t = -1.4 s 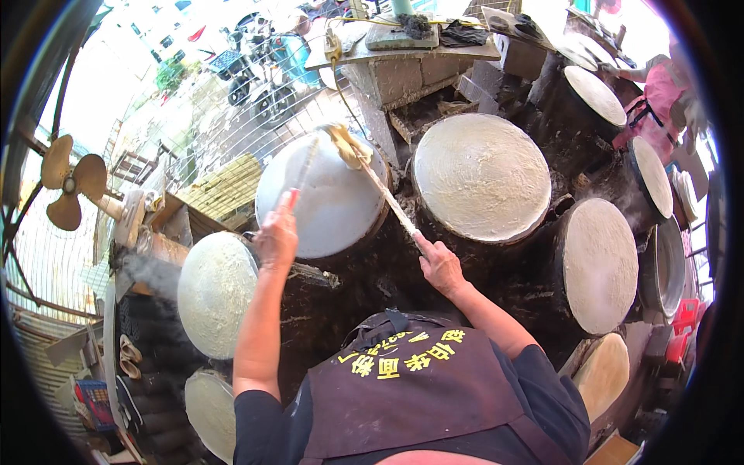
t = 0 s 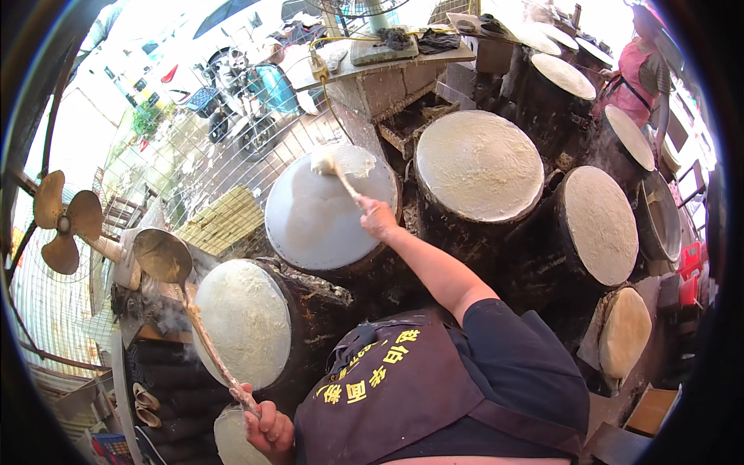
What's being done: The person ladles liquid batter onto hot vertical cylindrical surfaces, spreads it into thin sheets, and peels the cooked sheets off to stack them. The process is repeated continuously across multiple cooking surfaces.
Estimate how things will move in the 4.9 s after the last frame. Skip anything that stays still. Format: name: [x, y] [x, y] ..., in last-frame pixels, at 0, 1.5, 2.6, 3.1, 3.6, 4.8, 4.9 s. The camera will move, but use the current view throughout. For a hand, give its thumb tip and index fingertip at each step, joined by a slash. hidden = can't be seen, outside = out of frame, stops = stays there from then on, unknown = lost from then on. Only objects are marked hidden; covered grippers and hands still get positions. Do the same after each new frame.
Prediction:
long-handled metal ladle: [196, 320] [206, 354] [215, 352] [216, 355] [221, 349] [216, 337] [217, 333]
long flat batter spreader: [348, 186] [307, 197] [303, 210] [324, 214] [336, 206] [355, 247] [368, 240]
left hand: [249, 418]/[246, 388] [302, 439]/[291, 403] [309, 439]/[298, 406] [317, 441]/[305, 407] [328, 434]/[312, 400] [250, 431]/[255, 396] [251, 429]/[257, 394]
right hand: [367, 216]/[358, 198] [350, 200]/[332, 195] [343, 189]/[333, 193] [359, 181]/[352, 186] [376, 172]/[367, 176] [401, 286]/[390, 266] [404, 278]/[394, 257]

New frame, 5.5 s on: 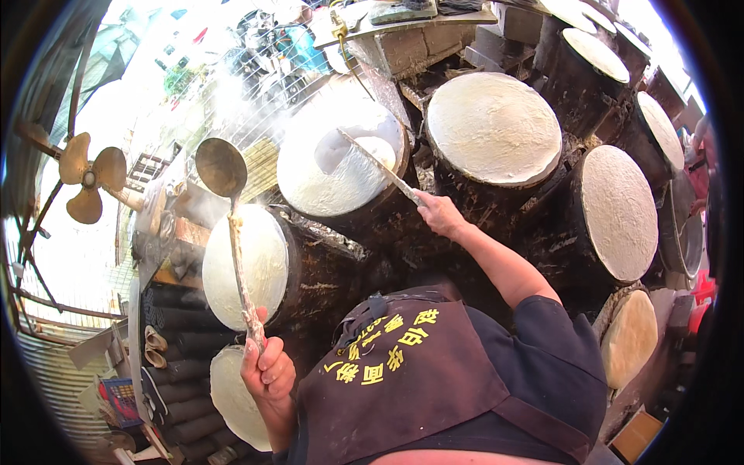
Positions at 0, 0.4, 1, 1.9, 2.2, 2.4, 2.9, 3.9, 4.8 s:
long-handled metal ladle: [236, 238] [243, 215] [263, 203] [287, 205] [285, 210] [279, 221] [289, 236] [299, 185] [300, 267]
long flat batter spreader: [381, 167] [379, 150] [361, 143] [363, 141] [352, 142] [377, 121] [347, 129] [386, 196] [341, 210]
left hand: [246, 341]/[260, 309] [247, 323]/[265, 292] [259, 316]/[279, 286] [271, 306]/[295, 279] [273, 312]/[294, 285] [271, 323]/[293, 296] [280, 327]/[300, 303] [311, 221]/[306, 210] [280, 336]/[282, 310]
right hand: [419, 213]/[414, 195] [422, 189]/[415, 171] [404, 185]/[398, 166] [392, 170]/[381, 154] [382, 181]/[372, 164] [399, 165]/[389, 150] [385, 156]/[370, 147] [395, 237]/[395, 209] [396, 247]/[377, 228]

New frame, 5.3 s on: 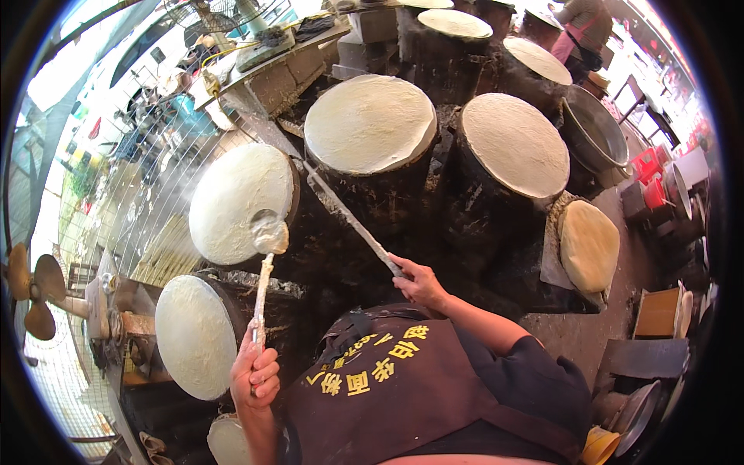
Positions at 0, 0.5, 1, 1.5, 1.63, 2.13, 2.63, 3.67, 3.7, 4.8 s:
long-handled metal ladle: [264, 279] [273, 250] [344, 248] [356, 228] [349, 226] [331, 236] [320, 240] [341, 279] [346, 279] outside
long flat batter spreader: [353, 221] [350, 261] [380, 213] [418, 139] [404, 131] [391, 131] [381, 148] [292, 128] [292, 135] [321, 394]
left hand: [250, 346]/[254, 322] [282, 316]/[272, 290] [338, 316]/[339, 293] [345, 300]/[345, 276] [336, 301]/[338, 276] [318, 306]/[318, 281] [313, 314]/[308, 287] [342, 357]/[353, 348] [345, 357]/[356, 348] outside
right hand: [396, 284]/[390, 258] [422, 299]/[400, 280] [439, 249]/[417, 233] [444, 178]/[435, 159] [440, 176]/[428, 154] [429, 174]/[417, 157] [423, 193]/[411, 177] [333, 194]/[324, 183] [310, 190]/[304, 181] [391, 366]/[365, 365]

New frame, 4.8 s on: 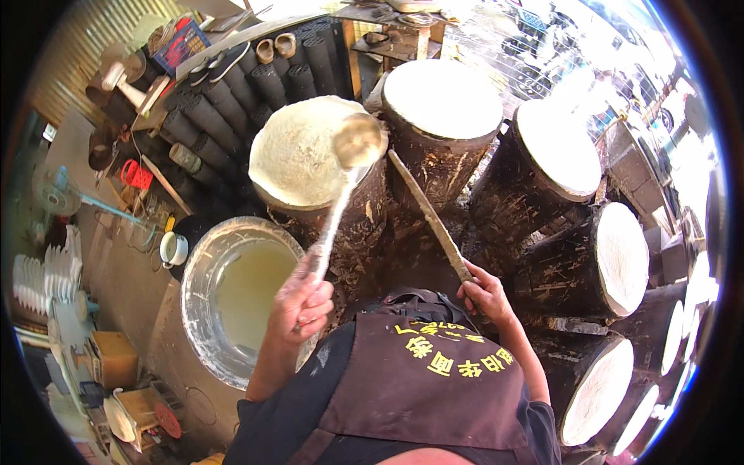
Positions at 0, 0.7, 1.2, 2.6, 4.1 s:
long-handled metal ladle: [339, 207] [232, 269] [257, 284] [252, 302] hidden
long flat batter spreader: [431, 217] [312, 221] [232, 355] [259, 350] hidden
thin round cooked batter sheet: [310, 152] [310, 152] [310, 152] [333, 179] outside
left hand: [311, 278]/[317, 248] [243, 311]/[241, 297] [275, 319]/[279, 312] [253, 333]/[263, 330] [398, 322]/[398, 329]
right hand: [466, 286]/[462, 261] [376, 257]/[361, 238] [314, 329]/[284, 323] [371, 204]/[370, 203] outside

